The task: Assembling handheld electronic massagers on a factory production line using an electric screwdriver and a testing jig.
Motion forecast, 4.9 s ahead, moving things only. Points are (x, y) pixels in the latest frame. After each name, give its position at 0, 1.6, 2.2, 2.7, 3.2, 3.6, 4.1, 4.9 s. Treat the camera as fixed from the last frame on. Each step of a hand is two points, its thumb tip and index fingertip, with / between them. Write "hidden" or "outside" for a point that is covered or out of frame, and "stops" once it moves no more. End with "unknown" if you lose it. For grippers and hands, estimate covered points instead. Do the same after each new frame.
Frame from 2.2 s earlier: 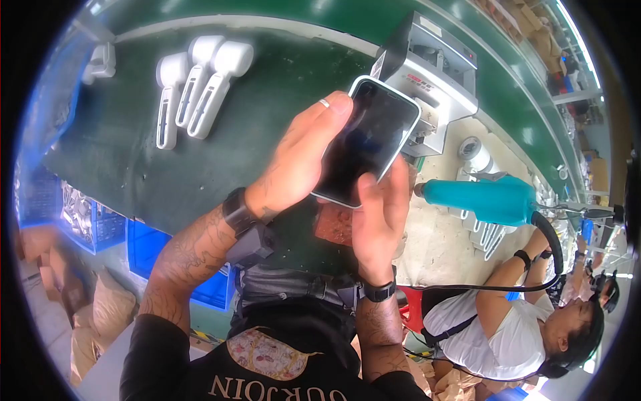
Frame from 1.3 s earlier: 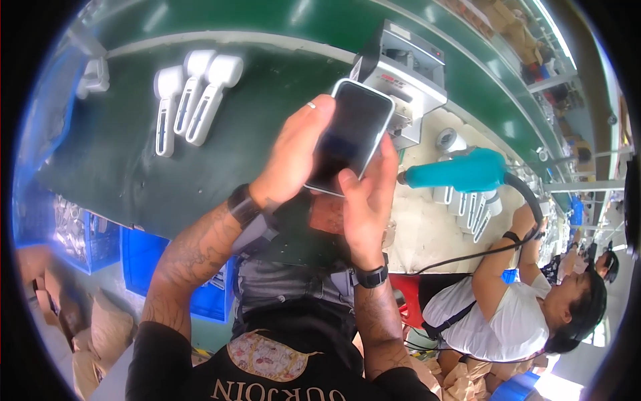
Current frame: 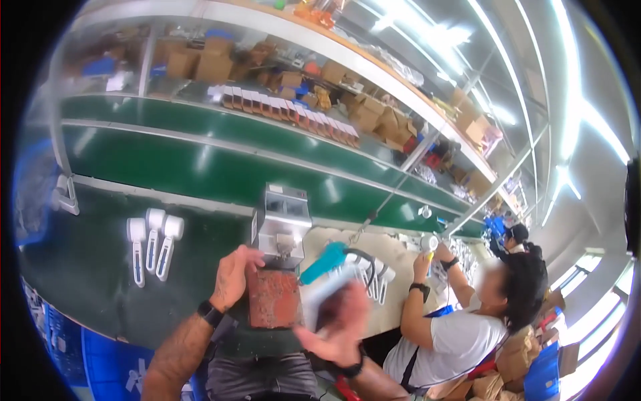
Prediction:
left hand: (239, 246)/(260, 257) (244, 245)/(245, 244) (241, 251)/(241, 250) (244, 252)/(243, 248) (246, 256)/(245, 252) (234, 263)/(231, 259) (237, 256)/(235, 249) (240, 246)/(238, 246)

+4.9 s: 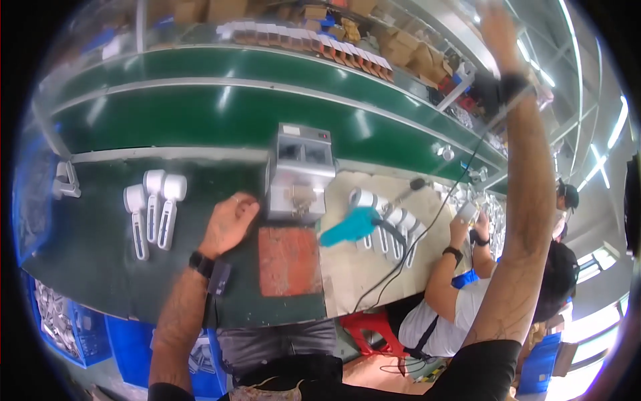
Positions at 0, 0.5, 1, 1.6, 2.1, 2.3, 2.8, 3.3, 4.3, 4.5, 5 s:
teal electric screwdriver: (351, 228) (351, 228) (351, 228) (351, 228) (351, 228) (351, 228) (367, 252) (399, 278) (385, 266) (381, 241) (321, 181)
white handheld massager: (361, 209) (361, 209) (361, 209) (361, 209) (361, 209) (361, 209) (361, 209) (334, 207) (318, 257) (317, 263) (311, 262)
left hand: (248, 205)/(247, 204) (253, 216)/(250, 213) (252, 215)/(250, 215) (253, 217)/(251, 216) (242, 208)/(250, 207) (246, 207)/(252, 207) (251, 218)/(251, 216) (348, 225)/(343, 212) (307, 265)/(309, 247) (310, 265)/(308, 247) (306, 273)/(311, 248)
right hand: outside outside outside outside (523, 187)/(521, 160) (353, 329)/(364, 303) (361, 249)/(367, 230) (372, 283)/(372, 264) (404, 276)/(374, 259) (414, 239)/(374, 227) (323, 167)/(310, 170)

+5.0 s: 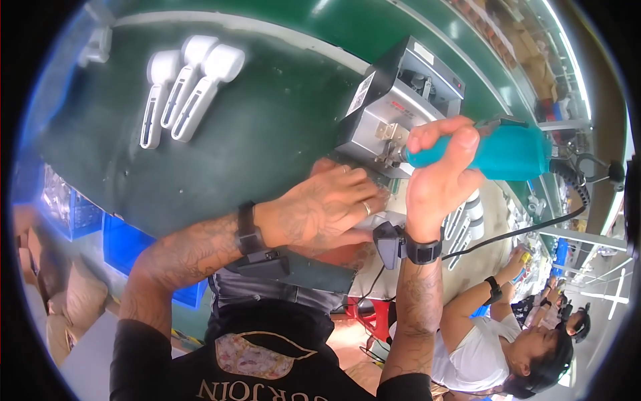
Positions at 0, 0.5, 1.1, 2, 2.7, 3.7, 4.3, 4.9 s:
teal electric screwdriver: (483, 152) (480, 236) (470, 226) (488, 240) (465, 260) (461, 340) (455, 330) (449, 310)
white handheld massager: (371, 223) (376, 223) (375, 223) (376, 223) (374, 221) (220, 101) stops
white handheld massager: (438, 176) (438, 176) (438, 176) (438, 176) (438, 176) (438, 176) (443, 199) (389, 230)
left hand: (359, 234)/(382, 208) (367, 233)/(380, 203) (369, 235)/(376, 205) (363, 227)/(379, 202) (361, 223)/(376, 206) (307, 162)/(318, 132) (424, 223)/(445, 211) (371, 239)/(384, 219)
right hand: (470, 128)/(440, 118) (478, 232)/(451, 186) (460, 215)/(435, 202) (493, 217)/(456, 181) (458, 250)/(433, 220) (441, 347)/(429, 303) (423, 335)/(415, 292) (415, 312)/(401, 266)

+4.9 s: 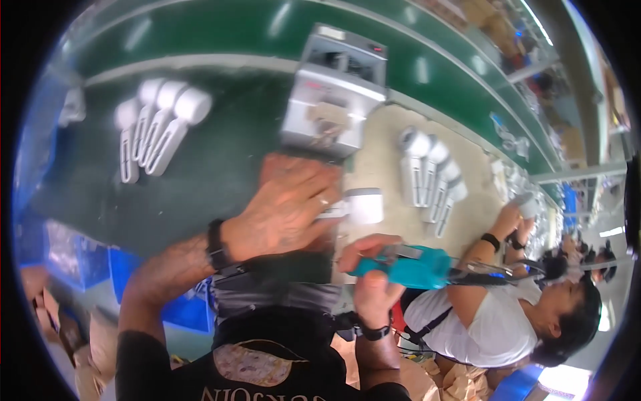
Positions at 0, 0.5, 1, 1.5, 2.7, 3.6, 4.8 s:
teal electric screwdriver: (403, 267) (435, 190) (394, 96) (415, 174) (394, 95) (404, 207) (430, 293)
white handheld massager: (343, 208) (332, 210) (325, 207) (329, 205) (319, 207) (325, 207) (185, 126)
left hand: (329, 221)/(335, 198) (323, 219)/(327, 194) (324, 219)/(330, 191) (327, 219)/(328, 191) (320, 217)/(326, 188) (316, 212)/(326, 192) (177, 147)/(185, 123)
right hand: (374, 279)/(362, 240) (449, 193)/(397, 144) (362, 82)/(349, 87) (398, 175)/(377, 146) (367, 76)/(353, 85) (394, 204)/(372, 181) (426, 313)/(400, 273)

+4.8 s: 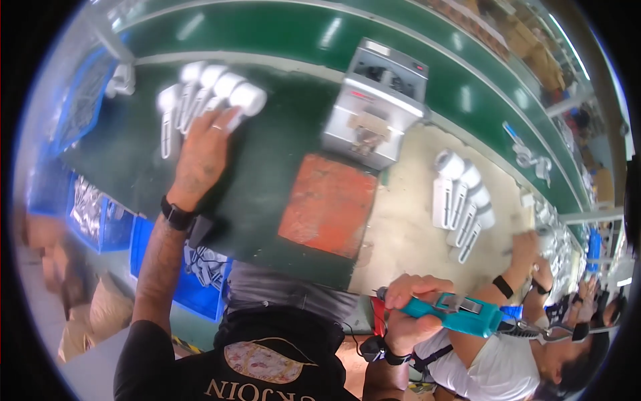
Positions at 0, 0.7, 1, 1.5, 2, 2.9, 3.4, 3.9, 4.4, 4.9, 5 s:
teal electric screwdriver: (446, 311) (448, 322) (447, 297) (443, 266) (435, 227) (441, 227) (442, 223) (450, 120) (435, 123) (442, 179) (442, 178)
white handheld massager: (445, 186) (442, 179) (427, 213) (364, 224) (356, 227) (349, 226) (351, 222) (358, 208) stops
left hand: (223, 131)/(234, 109) (448, 191)/(432, 176) (413, 221)/(415, 203) (355, 234)/(359, 212) (347, 239)/(357, 215) (351, 237)/(338, 217) (352, 234)/(357, 212) (352, 221)/(358, 196) stops
right hand: (439, 330)/(420, 287) (425, 337)/(417, 293) (434, 309)/(423, 270) (433, 272)/(412, 234) (446, 242)/(411, 181) (445, 238)/(413, 176) (445, 234)/(412, 172) (439, 94)/(412, 90) (411, 104)/(394, 108) (422, 170)/(405, 151) (425, 172)/(408, 153)

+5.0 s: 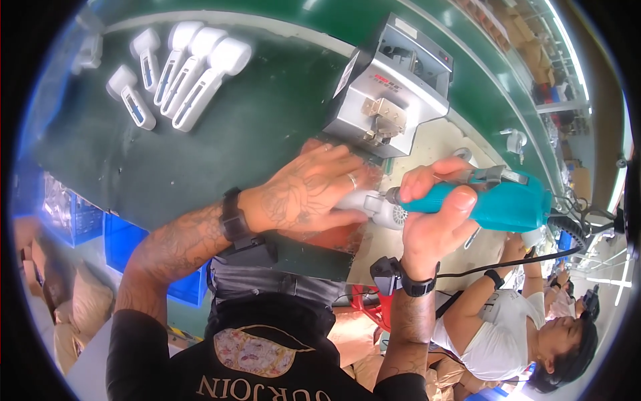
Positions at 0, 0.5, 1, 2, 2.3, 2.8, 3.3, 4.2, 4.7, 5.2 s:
teal electric screwdriver: (477, 200) (473, 191) (486, 186) (473, 232) (463, 225) (462, 274) (451, 318) (437, 303) (503, 246) (473, 111)
white handheld massager: (368, 205) (367, 203) (373, 207) (367, 203) (366, 204) (357, 240) hidden hidden hidden hidden
white handheld massager: (460, 176) (460, 176) (460, 176) (460, 176) (460, 176) (460, 176) (460, 176) (417, 220) (371, 211) (362, 203)
left hand: (357, 218)/(363, 189) (359, 218)/(362, 189) (361, 217)/(367, 188) (348, 206)/(362, 188) (349, 207)/(367, 188) (333, 240)/(359, 228) (308, 162)/(321, 128) (398, 225)/(408, 209) (360, 213)/(369, 189) (358, 217)/(379, 183)
right hand: (469, 199)/(437, 160) (468, 186)/(432, 170) (485, 172)/(449, 146) (476, 235)/(440, 183) (463, 226)/(430, 199) (463, 278)/(423, 243) (438, 337)/(423, 289) (421, 315)/(407, 270) (517, 258)/(475, 190) (451, 88)/(426, 86)

